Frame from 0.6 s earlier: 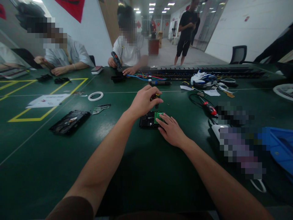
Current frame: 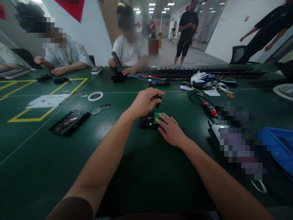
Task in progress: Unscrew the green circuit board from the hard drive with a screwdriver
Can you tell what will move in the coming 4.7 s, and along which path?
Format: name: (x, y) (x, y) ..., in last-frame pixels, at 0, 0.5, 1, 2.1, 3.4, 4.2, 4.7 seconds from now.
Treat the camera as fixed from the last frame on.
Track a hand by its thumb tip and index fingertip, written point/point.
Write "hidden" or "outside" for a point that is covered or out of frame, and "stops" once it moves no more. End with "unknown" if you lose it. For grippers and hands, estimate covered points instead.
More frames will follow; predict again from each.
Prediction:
left hand: (159, 99)/(164, 95) (159, 99)/(160, 94) (157, 101)/(166, 98) (160, 92)/(163, 95) (163, 97)/(164, 96) (165, 96)/(161, 99) (159, 93)/(163, 98)

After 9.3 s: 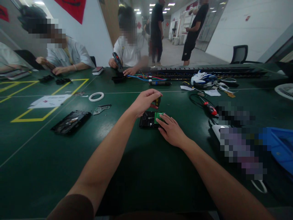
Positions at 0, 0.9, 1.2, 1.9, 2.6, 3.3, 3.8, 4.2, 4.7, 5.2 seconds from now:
left hand: (161, 94)/(162, 96) (162, 95)/(162, 99) (157, 93)/(161, 98) (161, 95)/(154, 99) (160, 95)/(158, 97) (156, 92)/(161, 95) (160, 95)/(156, 96) (161, 96)/(162, 97) (160, 96)/(161, 97) (163, 97)/(162, 99)

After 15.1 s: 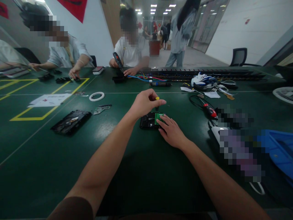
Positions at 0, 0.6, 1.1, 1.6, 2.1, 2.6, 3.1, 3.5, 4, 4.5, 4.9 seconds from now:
left hand: (166, 102)/(157, 101) (160, 100)/(162, 96) (162, 102)/(162, 98) (161, 102)/(161, 99) (155, 101)/(163, 96) (160, 101)/(166, 98) (160, 99)/(163, 96) (157, 99)/(163, 96) (160, 102)/(161, 100) (163, 101)/(165, 100) (160, 103)/(164, 96)

